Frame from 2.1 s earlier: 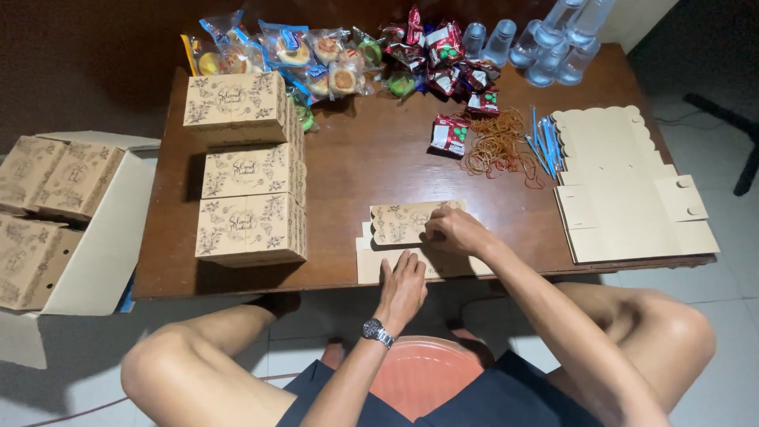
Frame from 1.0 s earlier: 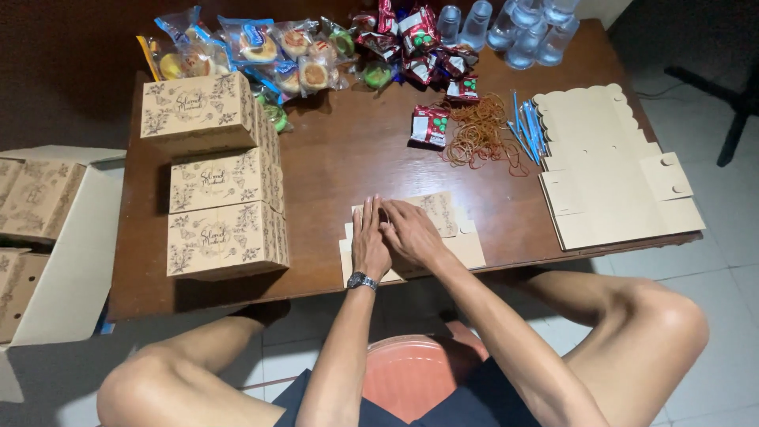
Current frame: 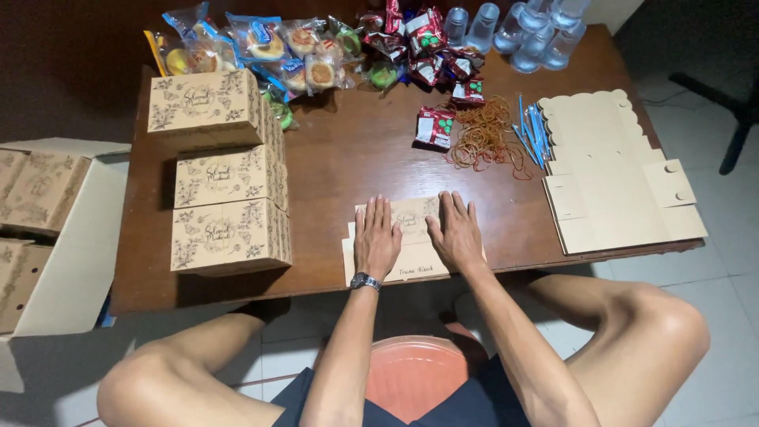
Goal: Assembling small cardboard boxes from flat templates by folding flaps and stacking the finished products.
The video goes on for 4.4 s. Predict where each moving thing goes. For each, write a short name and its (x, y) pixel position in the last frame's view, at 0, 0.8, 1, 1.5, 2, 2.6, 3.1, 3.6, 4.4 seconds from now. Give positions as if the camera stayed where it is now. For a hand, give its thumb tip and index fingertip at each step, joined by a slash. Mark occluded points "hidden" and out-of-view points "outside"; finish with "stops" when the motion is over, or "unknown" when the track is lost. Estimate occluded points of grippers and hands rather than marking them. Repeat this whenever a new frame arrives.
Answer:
flat cardboard box template: (413, 240) (413, 240) (414, 240) (412, 241) (412, 240) (410, 242) (408, 240) (408, 223) (407, 216)
left hand: (398, 224)/(388, 200) (419, 230)/(411, 199) (401, 231)/(391, 201) (373, 236)/(361, 207) (367, 239)/(359, 208) (373, 236)/(360, 209) (378, 243)/(357, 217) (418, 249)/(404, 215) (417, 272)/(411, 251)
right hand: (426, 218)/(441, 193) (425, 219)/(443, 192) (426, 219)/(443, 192) (426, 218)/(443, 192) (364, 234)/(373, 208) (415, 243)/(439, 197) (419, 227)/(409, 208) (416, 188)/(405, 183) (419, 180)/(403, 166)

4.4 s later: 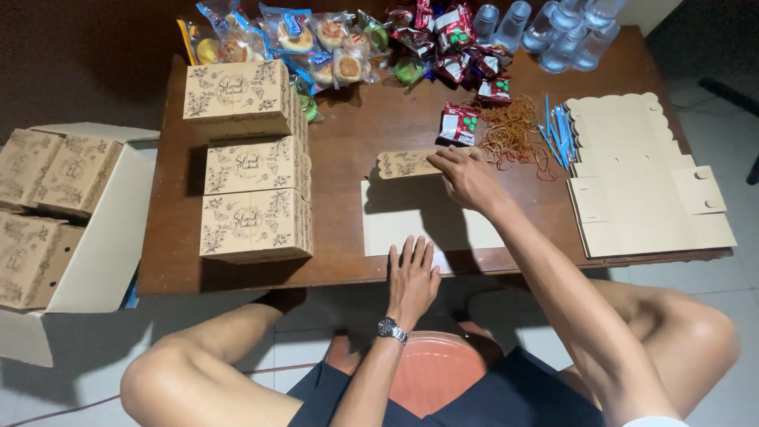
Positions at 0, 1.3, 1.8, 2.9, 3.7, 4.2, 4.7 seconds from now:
flat cardboard box template: (429, 211) (432, 213) (431, 214) (429, 215) (429, 215) (423, 224) (412, 234)
left hand: (437, 267)/(432, 246) (428, 206)/(419, 183) (429, 217)/(419, 188) (461, 201)/(456, 178) (400, 208)/(394, 181) (359, 225)/(358, 206) (351, 235)/(351, 217)
right hand: (443, 175)/(427, 161) (432, 244)/(430, 224) (399, 205)/(408, 180) (458, 202)/(462, 176) (452, 200)/(462, 176) (442, 218)/(456, 187) (435, 275)/(414, 227)

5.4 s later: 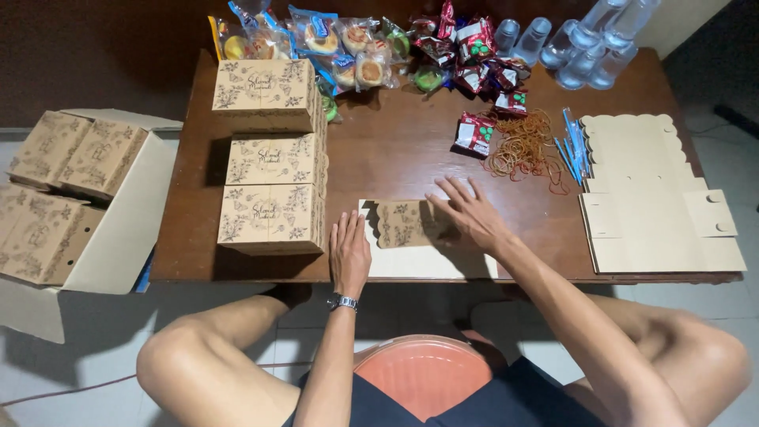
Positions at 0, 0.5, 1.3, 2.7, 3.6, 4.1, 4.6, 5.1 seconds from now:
flat cardboard box template: (425, 240) (427, 235) (424, 225) (425, 208) stops
left hand: (362, 234)/(363, 217) (362, 235)/(362, 218) (361, 237)/(361, 218) (462, 265)/(448, 239) (461, 263)/(449, 243) (453, 260)/(447, 241) (436, 249)/(437, 234) (441, 270)/(446, 251)
right hand: (444, 245)/(427, 197) (445, 243)/(447, 233) (461, 178)/(481, 169) (488, 251)/(495, 249) (479, 258)/(489, 249) (467, 264)/(470, 245) (454, 272)/(449, 260) (462, 272)/(463, 251)

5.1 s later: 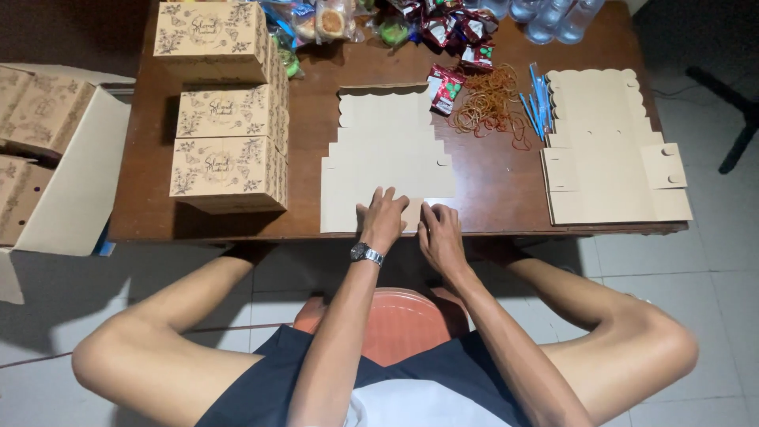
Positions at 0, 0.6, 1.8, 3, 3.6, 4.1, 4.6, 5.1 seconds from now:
left hand: (403, 225)/(407, 207) (402, 226)/(406, 208) (402, 225)/(408, 204) (399, 212)/(408, 201) (399, 226)/(402, 180) stops
right hand: (421, 226)/(423, 205) (413, 218)/(420, 204) (414, 222)/(421, 207) (429, 222)/(434, 216) (435, 187)/(451, 180) (441, 181)/(436, 174) (421, 194)/(426, 185) (414, 193)/(421, 167)

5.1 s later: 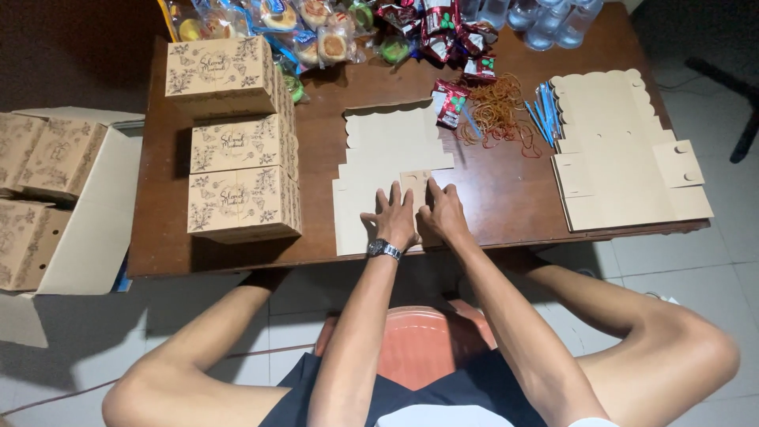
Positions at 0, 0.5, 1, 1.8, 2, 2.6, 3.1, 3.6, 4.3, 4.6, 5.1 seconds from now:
left hand: (417, 242)/(410, 192) (414, 242)/(408, 194) (413, 242)/(406, 194) (413, 241)/(406, 194) (414, 242)/(406, 195) (422, 206)/(412, 192) (424, 196)/(416, 179) (422, 193)/(415, 171) (416, 188)/(417, 165) (411, 183)/(417, 166) (412, 182)/(416, 165)
right hand: (426, 207)/(431, 180) (423, 195)/(428, 175) (432, 219)/(432, 204) (428, 215)/(429, 196) (428, 201)/(428, 188) (440, 178)/(436, 173) (446, 162)/(451, 157) (437, 162)/(436, 158) (424, 160)/(426, 145) (425, 158)/(424, 145) (431, 182)/(428, 172)

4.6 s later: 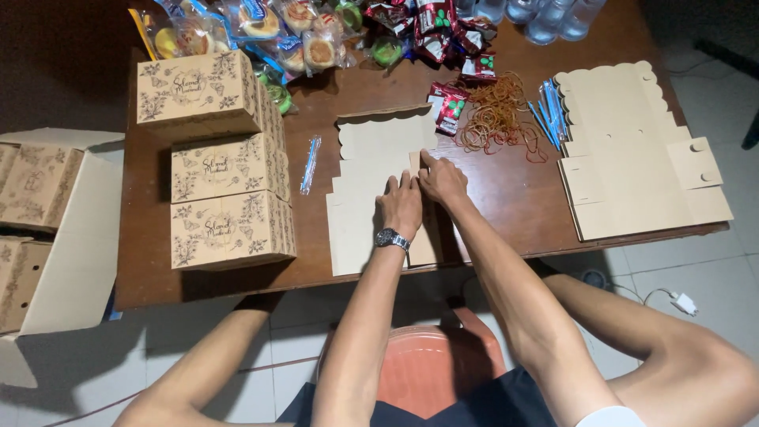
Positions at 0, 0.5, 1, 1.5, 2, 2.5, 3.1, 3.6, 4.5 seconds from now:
left hand: (410, 198)/(415, 180) (411, 198)/(415, 179) (413, 197)/(415, 180) (409, 199)/(414, 181) (414, 201)/(416, 183) (424, 211)/(417, 183) (384, 286)/(378, 269) (367, 284)/(331, 271) (389, 299)/(384, 270)
right hand: (423, 171)/(422, 155) (431, 198)/(428, 187) (427, 190)/(425, 173) (423, 170)/(421, 156) (426, 186)/(425, 173) (427, 239)/(428, 222) (391, 249)/(407, 224) (375, 257)/(407, 226) (391, 244)/(409, 221)

